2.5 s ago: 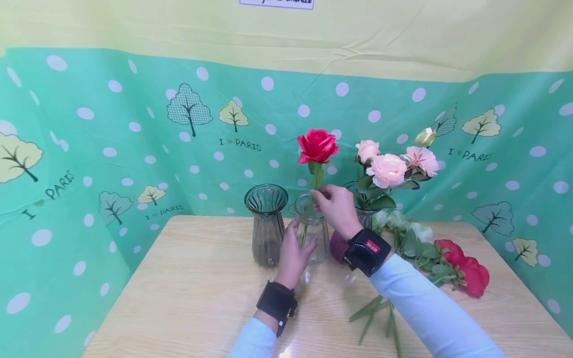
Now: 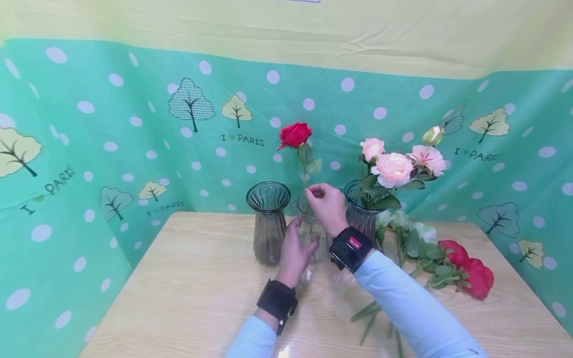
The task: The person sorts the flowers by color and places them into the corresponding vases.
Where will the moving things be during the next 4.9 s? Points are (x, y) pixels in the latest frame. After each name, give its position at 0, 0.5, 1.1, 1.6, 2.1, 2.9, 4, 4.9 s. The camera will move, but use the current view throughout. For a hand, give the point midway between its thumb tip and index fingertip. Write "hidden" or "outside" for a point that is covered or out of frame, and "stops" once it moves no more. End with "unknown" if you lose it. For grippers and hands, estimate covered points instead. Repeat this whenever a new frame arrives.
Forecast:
red rose: (447, 275) (447, 275) (447, 275) (447, 275) (447, 275) (445, 276) (455, 268) (460, 232)
right hand: (304, 190) (318, 192) (357, 209) (401, 229) (426, 261) (428, 292) (434, 274) (431, 232)

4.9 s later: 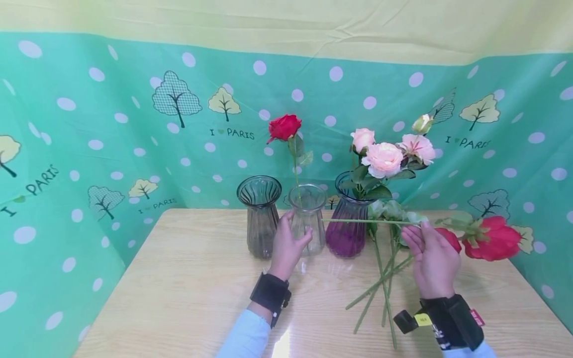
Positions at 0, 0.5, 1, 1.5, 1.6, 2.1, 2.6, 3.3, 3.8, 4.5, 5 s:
red rose: (439, 227) (440, 215) (440, 210) (429, 200) (427, 194) (398, 176) (368, 167) (336, 155) (315, 162) (305, 165) (301, 164)
right hand: (421, 223) (412, 212) (400, 208) (388, 199) (386, 196) (360, 188) (341, 185) (323, 182) (309, 190) (301, 191) (297, 194)

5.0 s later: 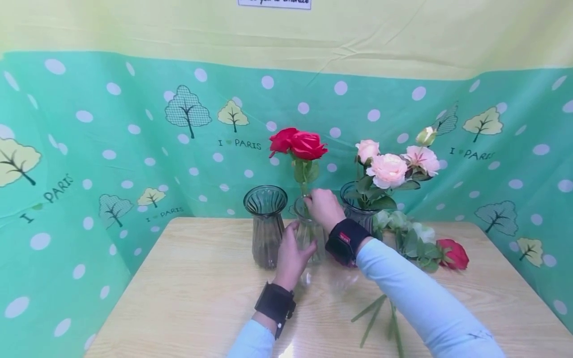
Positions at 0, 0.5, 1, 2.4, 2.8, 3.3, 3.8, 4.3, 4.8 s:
red rose: (306, 173) (310, 171) (319, 165) stops
red rose: (430, 260) (430, 260) (430, 260) (429, 264) (430, 262) (432, 259) (446, 245) (459, 218) (469, 209)
right hand: (303, 202) (303, 200) (323, 222) (417, 277) (415, 270) (420, 265) (436, 242) (453, 218) (442, 209)

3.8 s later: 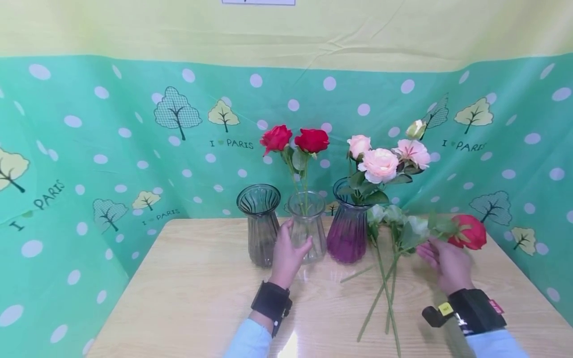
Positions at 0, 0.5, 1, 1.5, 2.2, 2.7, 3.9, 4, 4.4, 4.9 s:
red rose: (435, 239) (447, 211) (453, 202) (443, 196) (406, 177) (370, 167) (322, 170) (319, 168) (313, 166) (318, 167)
right hand: (429, 236) (444, 211) (432, 202) (421, 197) (381, 183) (350, 182) (311, 190) (309, 188) (301, 188) (307, 189)

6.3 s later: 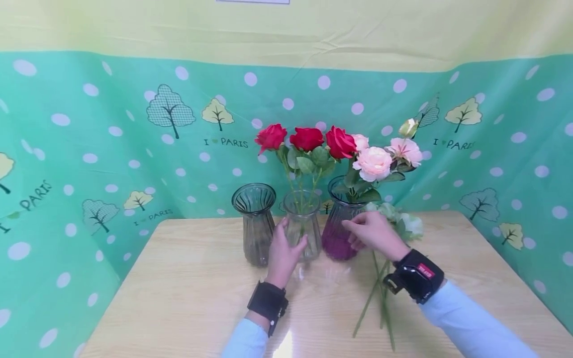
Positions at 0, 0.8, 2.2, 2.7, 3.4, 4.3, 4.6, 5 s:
pale green-white rose: (388, 219) (388, 219) (383, 237) (386, 234) (419, 236) (395, 187) (372, 178) (341, 172)
left hand: (293, 229) (271, 235) (244, 225) stops
right hand: (344, 230) (393, 246) (371, 245) (378, 236) (399, 215) (369, 189) (347, 183) (322, 179)

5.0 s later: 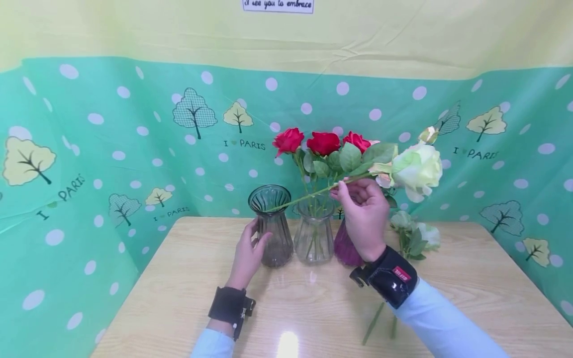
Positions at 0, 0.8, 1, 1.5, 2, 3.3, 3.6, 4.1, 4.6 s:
pale green-white rose: (362, 174) (323, 161) (316, 159) (302, 162) (283, 163) (260, 166) stops
right hand: (339, 183) (307, 173) (303, 174) (290, 179) (278, 183) (260, 185) (259, 186) (265, 180) (297, 189)

